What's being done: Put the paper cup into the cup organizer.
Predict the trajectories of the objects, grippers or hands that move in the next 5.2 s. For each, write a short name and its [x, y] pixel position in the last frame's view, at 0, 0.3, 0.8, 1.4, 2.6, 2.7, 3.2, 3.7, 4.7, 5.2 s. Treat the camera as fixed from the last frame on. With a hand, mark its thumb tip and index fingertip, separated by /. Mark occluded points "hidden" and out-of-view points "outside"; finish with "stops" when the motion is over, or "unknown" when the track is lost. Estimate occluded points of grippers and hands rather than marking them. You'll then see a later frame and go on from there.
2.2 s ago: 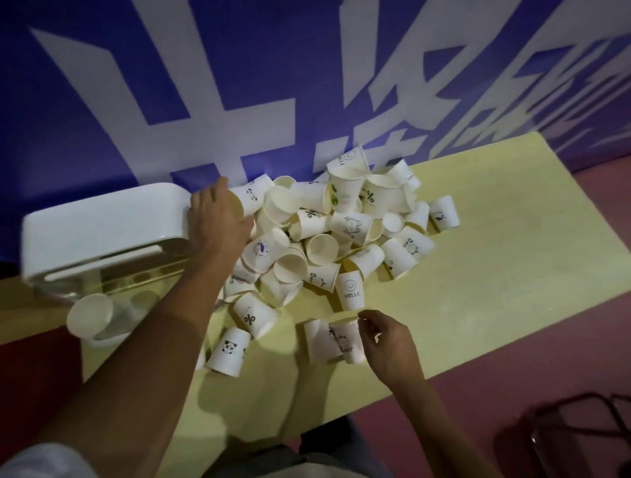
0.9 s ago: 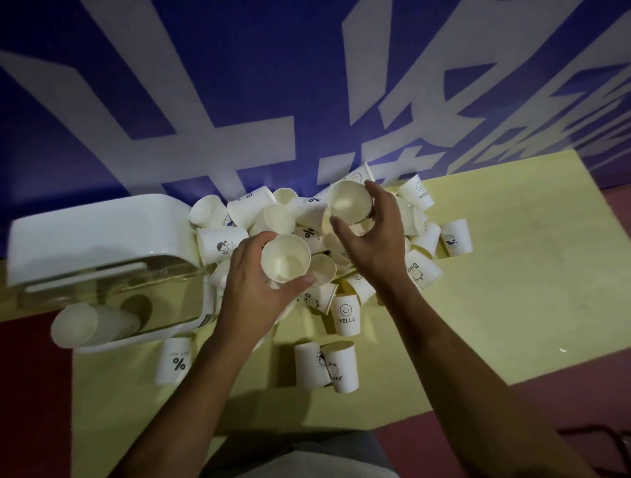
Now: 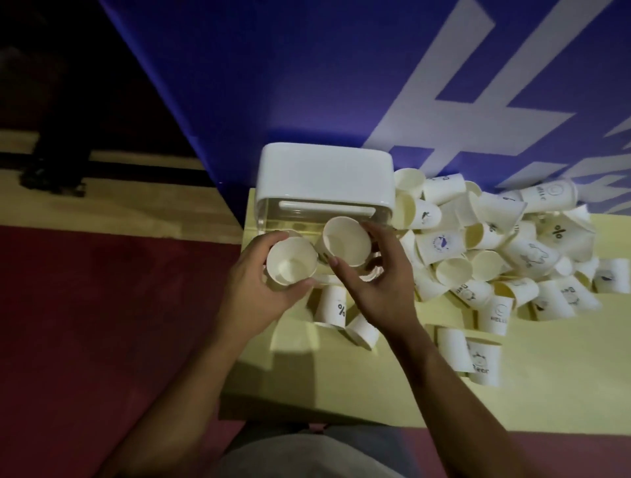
white paper cup: [292, 261] [246, 259] [239, 246] [285, 238] [285, 244] stops
paper cup with green print: [344, 242] [292, 236] [286, 245] hidden hidden hidden hidden hidden hidden hidden
paper cup with percent sign: [567, 235] [567, 235] [567, 235] [567, 235] [567, 235] [567, 235] [567, 235] [551, 231] [552, 256] [531, 264]
paper cup with dark logo: [611, 275] [611, 275] [611, 275] [611, 275] [611, 275] [611, 275] [611, 275] [611, 275] [611, 274] outside
left hand: [312, 283]/[290, 238] [267, 277]/[243, 240] [259, 265]/[234, 229] [297, 259]/[279, 217] [304, 263]/[281, 224] [303, 265]/[280, 224] [423, 288]/[396, 254] [622, 264]/[593, 226] outside/[612, 232] [630, 288]/[599, 239]
right hand: [335, 258]/[360, 228] [281, 255]/[307, 218] [273, 261]/[298, 227] [319, 269]/[332, 248] [369, 287]/[373, 271] [387, 288]/[392, 273] [537, 301]/[535, 292] outside [617, 264]/[626, 263] outside

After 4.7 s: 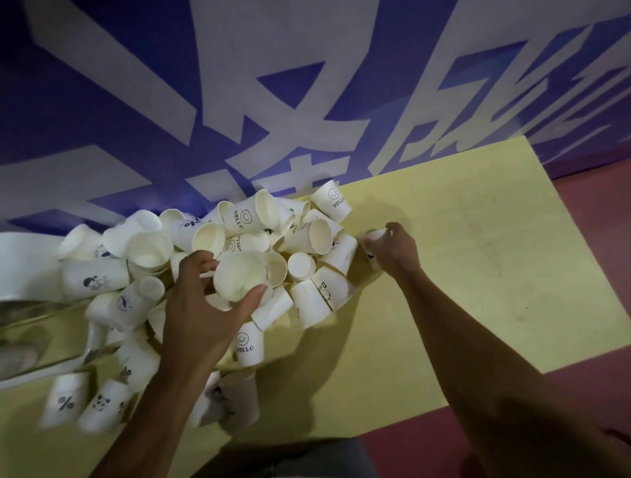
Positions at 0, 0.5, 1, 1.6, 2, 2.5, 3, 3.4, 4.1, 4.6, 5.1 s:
paper cup with percent sign: [240, 277] [224, 293] [66, 353] outside outside outside hidden hidden hidden hidden hidden
paper cup with dark logo: [375, 247] [331, 272] [104, 349] outside outside outside outside outside outside hidden hidden
stack of nested paper cups: [16, 359] [16, 359] [16, 359] [16, 359] [16, 359] [16, 359] [16, 359] [12, 353] [11, 326] [19, 322] [2, 323]
left hand: [266, 293]/[217, 257] [239, 320]/[194, 275] [36, 399]/outside outside outside outside outside outside outside outside outside
right hand: [364, 239]/[388, 229] [315, 289]/[342, 251] [77, 379]/[117, 320] outside outside outside outside outside outside outside outside/[12, 375]

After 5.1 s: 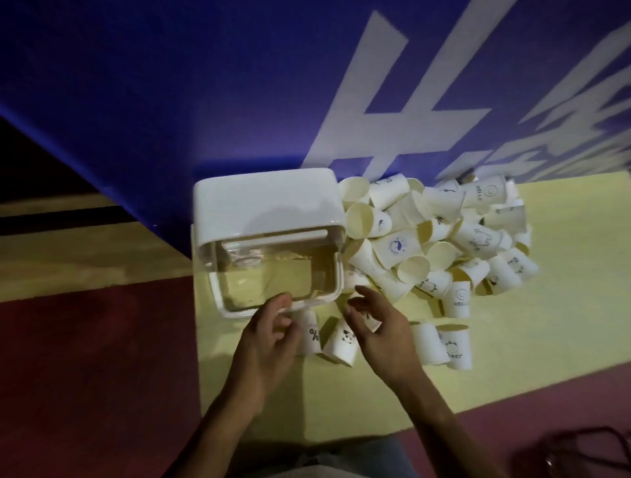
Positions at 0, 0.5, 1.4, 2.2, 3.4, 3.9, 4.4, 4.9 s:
white printed paper cup: [443, 201] [443, 201] [452, 208] [516, 232] [308, 306] [307, 279] [319, 280] [310, 281]
white printed paper cup: [506, 218] [506, 218] [506, 218] [505, 220] [405, 301] [385, 306] [374, 283] [328, 275]
left hand: [300, 316]/[293, 294] [477, 298]/[462, 268] [460, 231]/[469, 198] [544, 250]/[523, 208] [331, 329]/[301, 288] [323, 294]/[294, 257] [330, 295]/[310, 262] [295, 282]/[294, 264]
right hand: [344, 307]/[353, 287] [497, 345]/[498, 328] [574, 258]/[565, 253] [509, 233]/[519, 205] [413, 312]/[418, 272] [392, 318]/[400, 278] [363, 299]/[384, 259] [314, 292]/[331, 254]

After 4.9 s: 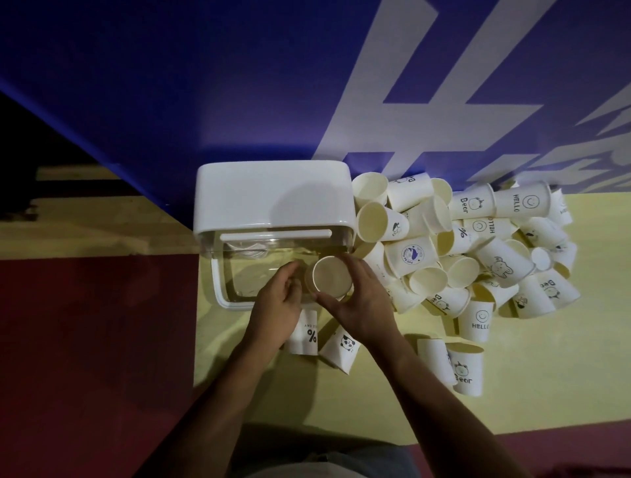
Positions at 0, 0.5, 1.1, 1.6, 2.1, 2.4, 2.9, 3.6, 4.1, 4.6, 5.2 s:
white paper cup: [429, 216] [429, 216] [429, 216] [434, 210] [487, 211] [494, 228] [491, 234] [309, 302] [259, 317] [281, 303] [324, 278]
HELLO smiley paper cup: [523, 201] [523, 201] [523, 201] [523, 201] [523, 201] [521, 203] [583, 219] [396, 286] [328, 282] [321, 279] hidden
left hand: [296, 280]/[298, 261] [304, 280]/[308, 259] [457, 295]/[447, 267] [453, 233]/[445, 187] [515, 230]/[499, 182] [526, 245]/[506, 200] [525, 254]/[497, 209] [329, 328]/[300, 276] [272, 345]/[251, 299] [296, 326]/[271, 282] [340, 291]/[317, 254]
right hand: [313, 295]/[337, 256] [314, 291]/[333, 255] [464, 335]/[462, 320] [566, 333]/[564, 321] [552, 233]/[575, 195] [531, 227]/[539, 180] [589, 231]/[594, 202] [379, 308]/[404, 263] [311, 301]/[333, 260] [322, 286]/[336, 259] [338, 288]/[341, 260]

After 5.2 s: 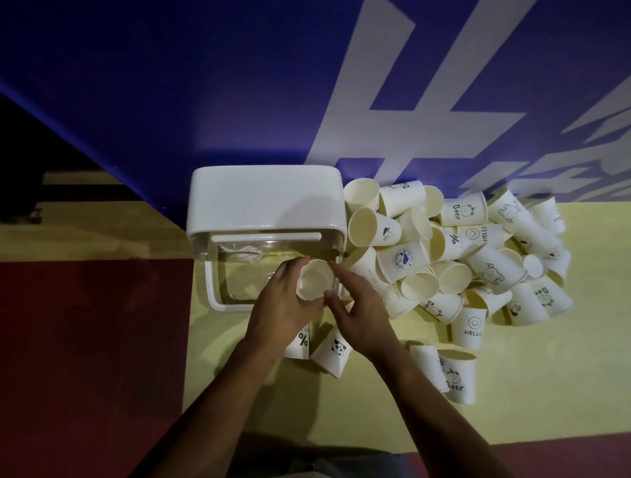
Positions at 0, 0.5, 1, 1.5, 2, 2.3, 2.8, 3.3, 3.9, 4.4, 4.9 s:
paper cup with animal drawing: [495, 268] [495, 268] [495, 268] [501, 272] [510, 264] [527, 254] [493, 266] [464, 273] [306, 295] [314, 280] [307, 282]
paper cup with line drawing: [510, 212] [510, 212] [510, 212] [510, 212] [510, 212] [507, 206] [506, 207] [532, 244] [393, 289] [385, 293] [326, 280]
left hand: [329, 294]/[308, 257] [324, 295]/[309, 260] [367, 315]/[336, 278] [516, 290]/[540, 247] [548, 287]/[534, 248] [588, 271]/[551, 234] [561, 281]/[510, 244] [528, 298]/[481, 253] [324, 325]/[299, 274] [328, 297]/[305, 257] [312, 304]/[288, 253]
right hand: [328, 291]/[331, 263] [325, 291]/[331, 265] [443, 322]/[440, 303] [573, 331]/[565, 317] [599, 287]/[593, 278] [528, 210]/[536, 191] [511, 207]/[523, 186] [559, 260]/[581, 216] [385, 318]/[413, 273] [371, 319]/[402, 281] [318, 304]/[341, 261]

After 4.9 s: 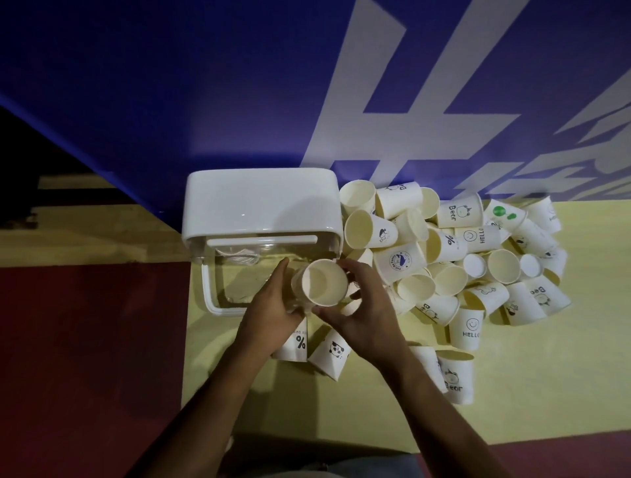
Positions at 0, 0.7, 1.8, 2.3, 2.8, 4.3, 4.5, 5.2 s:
white paper cup: [503, 266] [503, 266] [503, 266] [506, 268] [542, 265] [426, 304] [349, 321] [259, 331]
HELLO smiley paper cup: [542, 215] [542, 215] [542, 215] [542, 215] [542, 215] [481, 269] [397, 279] [310, 285]
left hand: [309, 307]/[284, 257] [293, 292]/[296, 264] [505, 270]/[498, 226] [501, 282]/[518, 250] [561, 286]/[549, 240] [448, 326]/[431, 276] [369, 343]/[352, 293] [277, 349]/[257, 309]
right hand: [314, 308]/[337, 264] [306, 302]/[320, 262] [519, 341]/[513, 332] [569, 313]/[567, 303] [560, 236]/[577, 226] [478, 288]/[502, 246] [390, 303]/[418, 258] [294, 303]/[317, 263]

